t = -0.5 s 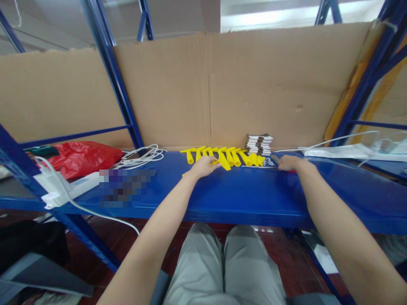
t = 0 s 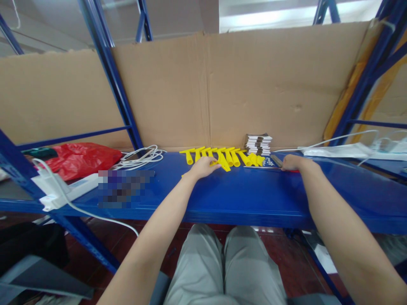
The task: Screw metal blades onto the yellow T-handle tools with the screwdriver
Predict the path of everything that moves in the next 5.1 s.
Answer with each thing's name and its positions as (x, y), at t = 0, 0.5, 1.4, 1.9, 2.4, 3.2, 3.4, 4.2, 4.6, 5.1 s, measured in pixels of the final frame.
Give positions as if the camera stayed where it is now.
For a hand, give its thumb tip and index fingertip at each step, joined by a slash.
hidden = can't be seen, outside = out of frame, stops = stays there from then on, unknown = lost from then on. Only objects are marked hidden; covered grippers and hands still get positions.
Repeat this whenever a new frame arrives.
yellow T-handle tool: (209, 167) (209, 169) (213, 171) (214, 170) (214, 170) (216, 171) (216, 171) (217, 172) (217, 172) (220, 174)
metal scraper blade: hidden hidden (275, 152) (230, 162) (234, 164) (236, 164) (237, 164) (239, 167) (239, 166) (244, 168)
left hand: (221, 165)/(217, 161) (222, 166)/(220, 164) (226, 169)/(224, 166) (226, 168)/(225, 164) (226, 167)/(225, 163) (228, 169)/(234, 160) (228, 169)/(235, 162) (230, 171)/(237, 164) (230, 170)/(238, 163) (233, 172)/(242, 164)

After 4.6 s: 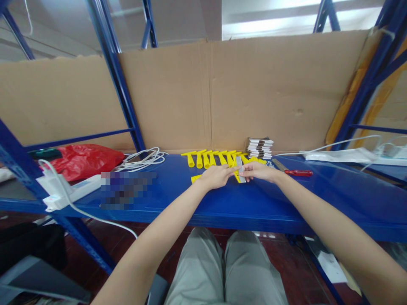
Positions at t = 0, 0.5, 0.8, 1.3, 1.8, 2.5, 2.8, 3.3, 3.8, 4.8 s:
right hand: (238, 176)/(243, 178) (239, 163)/(244, 168) (241, 164)/(244, 168) (240, 163)/(243, 167) (238, 162)/(243, 167) (237, 172)/(240, 175) (236, 173)/(240, 176) (239, 166)/(240, 169) (239, 164)/(244, 167) (268, 163)/(266, 165)

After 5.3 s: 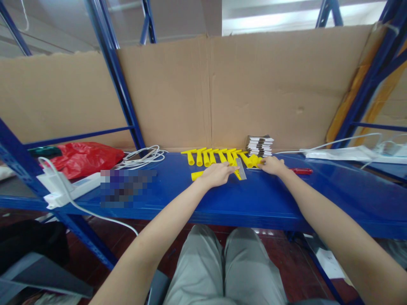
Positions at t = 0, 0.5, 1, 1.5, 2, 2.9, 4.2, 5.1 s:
yellow plastic clamp plate: hidden hidden hidden hidden hidden (262, 162) (275, 150) hidden
right hand: (258, 165)/(259, 164) (261, 162)/(260, 161) (260, 164)/(257, 163) (261, 163)/(261, 162) (260, 163)/(264, 162) (262, 164)/(264, 165) (282, 144)/(280, 145) unknown

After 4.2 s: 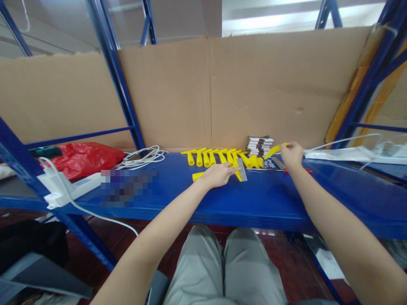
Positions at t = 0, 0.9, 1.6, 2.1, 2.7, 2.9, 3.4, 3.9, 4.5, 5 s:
yellow plastic clamp plate: (275, 151) hidden (249, 161) (247, 162) (241, 167) (240, 169) (241, 171) stops
left hand: (230, 172)/(239, 168) (232, 171)/(239, 168) (231, 171)/(239, 168) (233, 172)/(238, 160) (233, 173)/(236, 158) (233, 172)/(236, 158) (233, 172)/(239, 162) (232, 171)/(236, 166) stops

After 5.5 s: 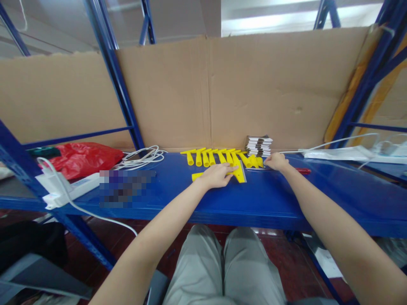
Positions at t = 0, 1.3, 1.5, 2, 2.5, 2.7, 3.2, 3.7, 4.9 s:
yellow plastic clamp plate: (240, 173) (241, 177) (241, 177) (242, 177) (242, 178) (242, 178) (243, 178) (241, 173) (234, 166)
left hand: (231, 174)/(237, 168) (233, 177)/(240, 171) (234, 177)/(240, 171) (233, 177)/(240, 172) (234, 178)/(241, 172) (234, 177)/(241, 172) (235, 177)/(242, 172) (232, 174)/(238, 169) (224, 170)/(232, 161)
right hand: (264, 163)/(263, 164) (241, 167)/(240, 169) (241, 167)/(240, 170) (241, 167)/(240, 170) (241, 165)/(241, 169) (240, 165)/(241, 169) (241, 166)/(241, 168) (241, 163)/(239, 157) (264, 155)/(260, 154)

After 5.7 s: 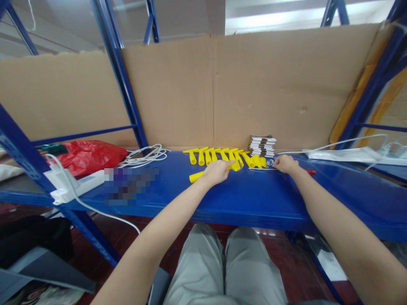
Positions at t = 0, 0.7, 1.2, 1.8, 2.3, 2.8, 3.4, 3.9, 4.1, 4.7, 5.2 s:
yellow T-handle tool: (215, 171) (216, 171) (222, 159) (228, 180) stops
yellow plastic clamp plate: (235, 164) (236, 164) (233, 140) (237, 162) stops
left hand: (227, 169)/(234, 162) (228, 169)/(235, 160) (234, 147)/(232, 153) (240, 167)/(241, 168) stops
right hand: (275, 165)/(273, 167) (274, 166)/(273, 167) (272, 164)/(271, 163) (256, 159)/(256, 163) (245, 165)/(245, 168) (244, 166)/(245, 170) (244, 165)/(245, 169) (244, 164)/(244, 169) (244, 165)/(244, 167) (243, 164)/(241, 159) (243, 165)/(241, 159)

